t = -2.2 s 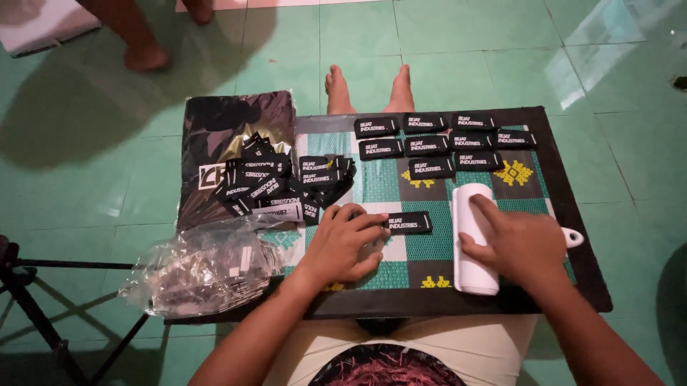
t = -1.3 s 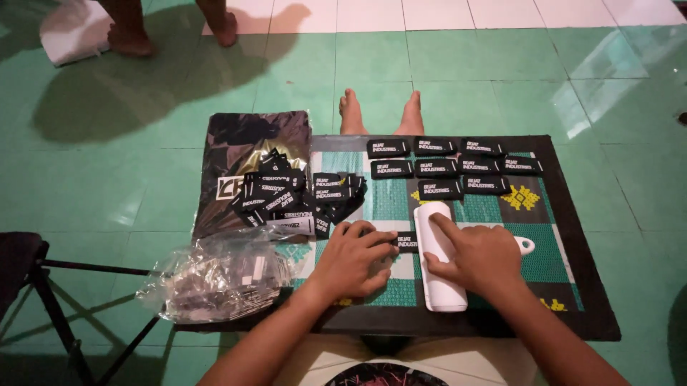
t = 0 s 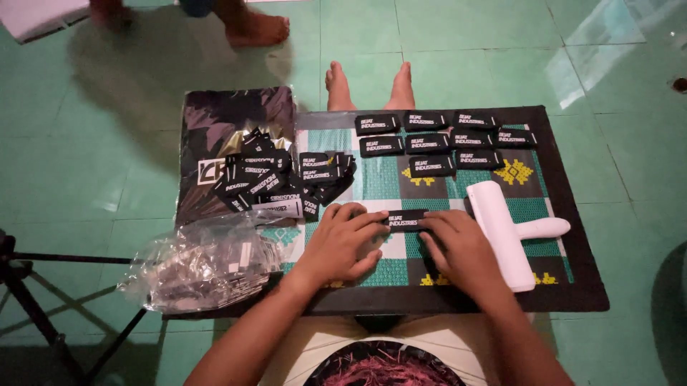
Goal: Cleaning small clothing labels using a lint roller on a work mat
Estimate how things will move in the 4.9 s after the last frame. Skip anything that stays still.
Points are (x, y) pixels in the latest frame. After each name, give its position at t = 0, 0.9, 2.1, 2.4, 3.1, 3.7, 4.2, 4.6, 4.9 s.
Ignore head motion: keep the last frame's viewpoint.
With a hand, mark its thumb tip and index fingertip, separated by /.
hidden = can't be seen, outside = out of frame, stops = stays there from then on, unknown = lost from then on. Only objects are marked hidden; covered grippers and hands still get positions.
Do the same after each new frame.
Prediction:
left hand: (381, 253)/(386, 232) (381, 252)/(383, 226) (377, 243)/(369, 239) (373, 241)/(373, 229) (372, 243)/(379, 238) (378, 236)/(379, 235) stops
right hand: (422, 235)/(420, 223) (418, 233)/(420, 226) (399, 242)/(385, 220) (389, 241)/(384, 208) (412, 241)/(411, 232) stops

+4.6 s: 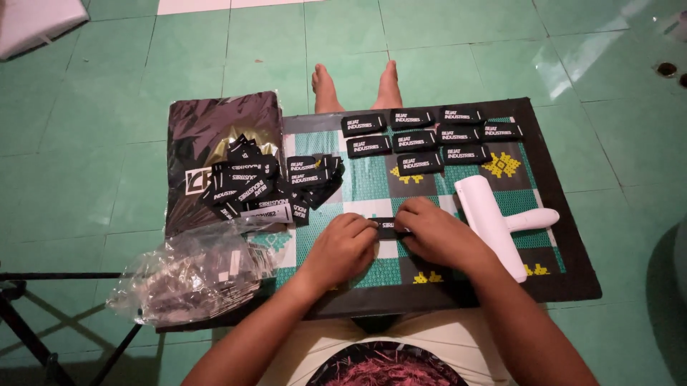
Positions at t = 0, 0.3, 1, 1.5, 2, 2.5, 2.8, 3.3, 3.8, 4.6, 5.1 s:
left hand: (375, 240)/(373, 238) (373, 238)/(372, 238) (369, 235)/(368, 234) (374, 238)/(370, 232) (376, 238)/(369, 231) (384, 262)/(386, 229) (375, 277)/(378, 230) (373, 260)/(377, 242) (371, 258)/(374, 242) stops
right hand: (407, 241)/(401, 230) (406, 241)/(403, 230) (406, 240)/(397, 217) (407, 241)/(399, 220) (404, 234)/(403, 222) (402, 235)/(403, 222) (402, 235)/(404, 222) (403, 235)/(403, 222) (403, 235)/(402, 221) (469, 231)/(472, 199) (502, 213)/(490, 191)

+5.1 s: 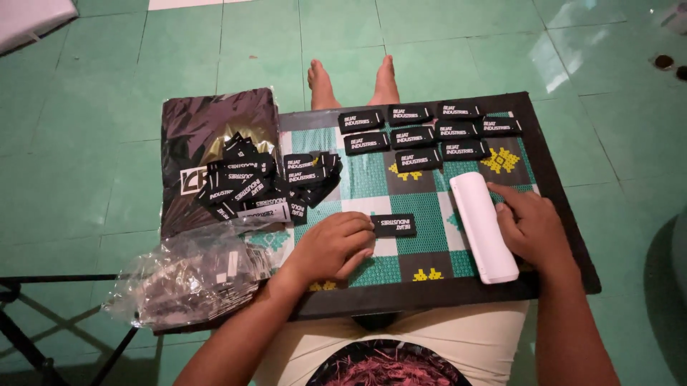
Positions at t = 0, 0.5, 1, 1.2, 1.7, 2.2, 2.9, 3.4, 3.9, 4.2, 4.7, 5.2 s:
white lint roller: (489, 227) (455, 227) (405, 235) (406, 234) (420, 232) (467, 231) (419, 236) (426, 237) (429, 237) (443, 237) (445, 234) (409, 235)
right hand: (503, 208)/(490, 186) (453, 212)/(467, 186) (389, 221)/(402, 188) (388, 222)/(388, 193) (401, 221)/(401, 193) (456, 216)/(465, 185) (400, 221)/(401, 193) (407, 223)/(409, 193) (412, 223)/(414, 193) (424, 225)/(428, 194) (431, 219)/(438, 188) (391, 220)/(394, 190)

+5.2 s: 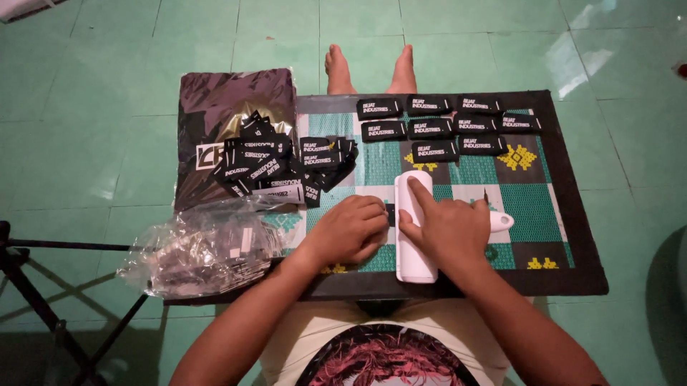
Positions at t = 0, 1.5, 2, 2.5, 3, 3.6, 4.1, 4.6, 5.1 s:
white lint roller: (421, 226) (468, 234) (422, 223) (434, 226) (445, 228) (456, 230) (440, 233) (466, 239) (448, 230)
left hand: (382, 235)/(381, 230) (381, 249)/(387, 229) stops
right hand: (405, 210)/(409, 180) (456, 218)/(464, 188) (408, 207)/(410, 178) (415, 208)/(419, 183) (429, 214)/(433, 185) (443, 216)/(453, 183) (424, 216)/(431, 187) (449, 224)/(458, 193) (434, 215)/(444, 184)

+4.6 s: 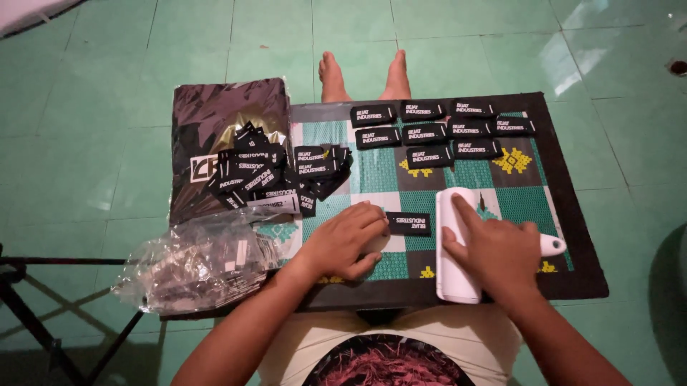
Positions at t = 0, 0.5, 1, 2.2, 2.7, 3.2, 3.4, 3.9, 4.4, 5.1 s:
white lint roller: (464, 244) (445, 237) (442, 235) (438, 228) (441, 232) (461, 236) (452, 226) (434, 231) (455, 245) (432, 219)
left hand: (379, 257)/(381, 235) (378, 258)/(383, 235) (379, 259)/(382, 236) (378, 258)/(383, 235) (377, 257)/(385, 234) (377, 257)/(386, 234) (376, 258)/(385, 237) (379, 255)/(386, 235) (380, 255)/(387, 234) (374, 241)/(387, 232)
right hand: (446, 229)/(454, 198) (430, 221)/(440, 190) (424, 220)/(432, 190) (422, 211)/(431, 182) (426, 213)/(436, 186) (451, 218)/(466, 189) (447, 221)/(473, 187) (415, 227)/(440, 194) (448, 266)/(468, 204) (450, 238)/(427, 203)

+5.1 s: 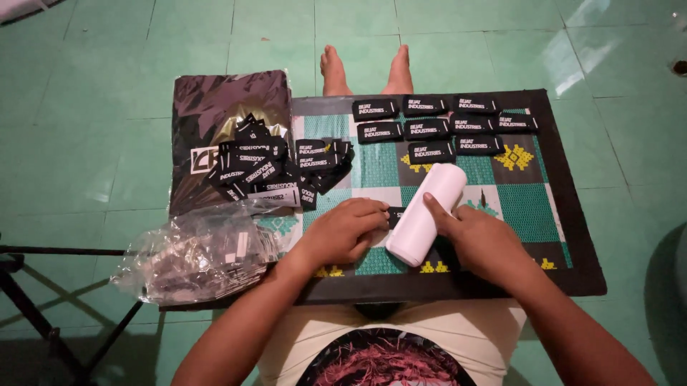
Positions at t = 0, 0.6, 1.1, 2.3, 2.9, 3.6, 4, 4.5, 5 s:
white lint roller: (430, 216) (457, 233) (425, 212) (464, 237) (426, 216) (442, 224) (445, 226) (463, 235) (430, 212)
right hand: (448, 234)/(426, 199) (486, 249)/(448, 215) (449, 224)/(417, 196) (506, 259)/(450, 220) (451, 227)/(416, 199) (467, 234)/(431, 206) (474, 238)/(438, 209) (505, 256)/(449, 218) (459, 224)/(421, 190)

